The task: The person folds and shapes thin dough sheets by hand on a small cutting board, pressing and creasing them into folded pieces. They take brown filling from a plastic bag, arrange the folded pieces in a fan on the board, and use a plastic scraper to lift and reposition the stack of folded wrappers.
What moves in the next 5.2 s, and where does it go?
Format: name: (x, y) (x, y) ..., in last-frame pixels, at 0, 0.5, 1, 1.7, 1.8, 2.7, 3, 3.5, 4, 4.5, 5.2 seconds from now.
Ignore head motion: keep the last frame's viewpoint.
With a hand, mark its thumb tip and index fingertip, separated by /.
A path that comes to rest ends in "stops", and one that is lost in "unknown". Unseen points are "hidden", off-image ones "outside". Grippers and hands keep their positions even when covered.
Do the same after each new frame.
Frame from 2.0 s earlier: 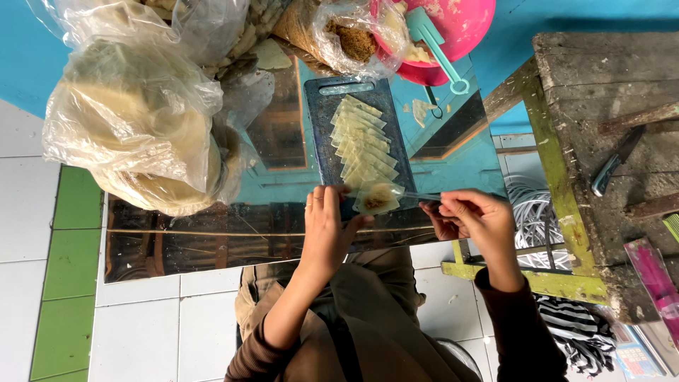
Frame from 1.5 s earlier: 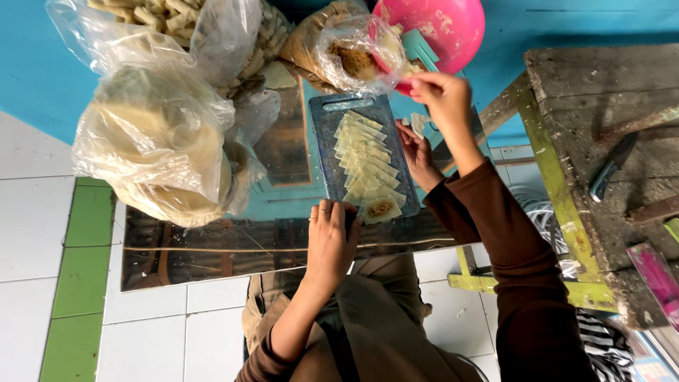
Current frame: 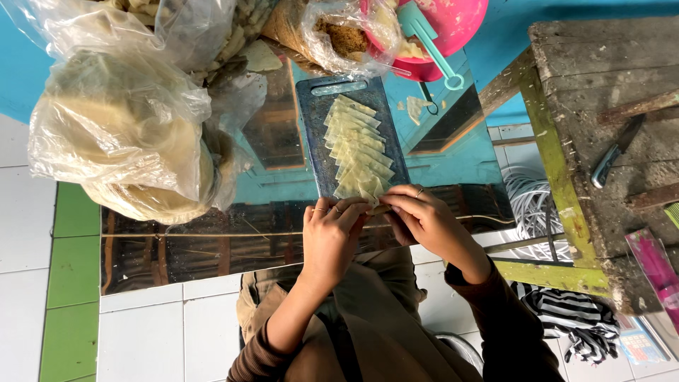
thin dough wrapper with brown filling: (373, 205) (372, 198) (376, 201) (377, 204) (376, 202) (376, 199) (376, 195) (376, 194) (379, 194) (374, 187) (371, 191)
left hand: (365, 216)/(367, 206) (363, 197)/(359, 195) (359, 210)/(369, 197) (376, 225)/(368, 193) (379, 224)/(368, 194) (379, 212)/(370, 195) (368, 201)/(367, 195) (368, 198)/(366, 194) (366, 220)/(373, 194) (366, 191)/(367, 189) (370, 199)/(363, 190)
right hand: (396, 208)/(385, 197) (381, 197)/(385, 194) (389, 195)/(388, 189) (388, 212)/(390, 206) (385, 211)/(390, 206) (383, 209)/(391, 196) (387, 195)/(387, 187) (388, 191)/(387, 185) (401, 205)/(390, 193) (385, 186)/(384, 182) (385, 186)/(378, 180)

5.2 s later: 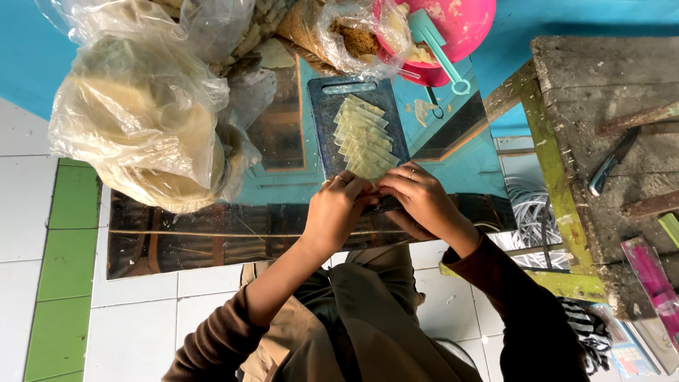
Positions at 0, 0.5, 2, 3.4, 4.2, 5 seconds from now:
thin dough wrapper with brown filling: (373, 192) (375, 195) (381, 184) (418, 159) (428, 141) (398, 96)
left hand: (373, 199)/(367, 190) (367, 185)/(365, 181) (375, 201)/(363, 174) (392, 181)/(399, 145) (377, 197)/(385, 169) (375, 217)/(369, 203)
right hand: (387, 188)/(382, 182) (387, 192)/(385, 184) (403, 186)/(392, 178) (429, 151)/(424, 147) (445, 142)/(438, 136) (413, 100)/(420, 85)

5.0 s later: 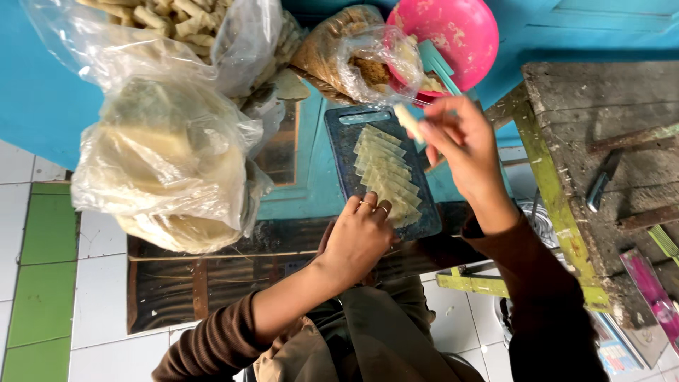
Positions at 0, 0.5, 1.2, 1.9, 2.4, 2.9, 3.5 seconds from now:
small clear plastic spoon: (410, 98) (399, 95) (389, 93) (381, 82) (381, 84) (397, 111) (400, 218)
left hand: (385, 239)/(377, 225) (378, 207)/(357, 187) (372, 220)/(357, 202) (369, 219)/(355, 203) (371, 222)/(357, 206) (368, 235)/(356, 211) (385, 230)/(361, 203)
right hand: (423, 127)/(429, 112) outside (386, 98)/(390, 87) (384, 88)/(385, 80) (386, 88)/(387, 82) (409, 124)/(404, 114) (415, 225)/(412, 215)

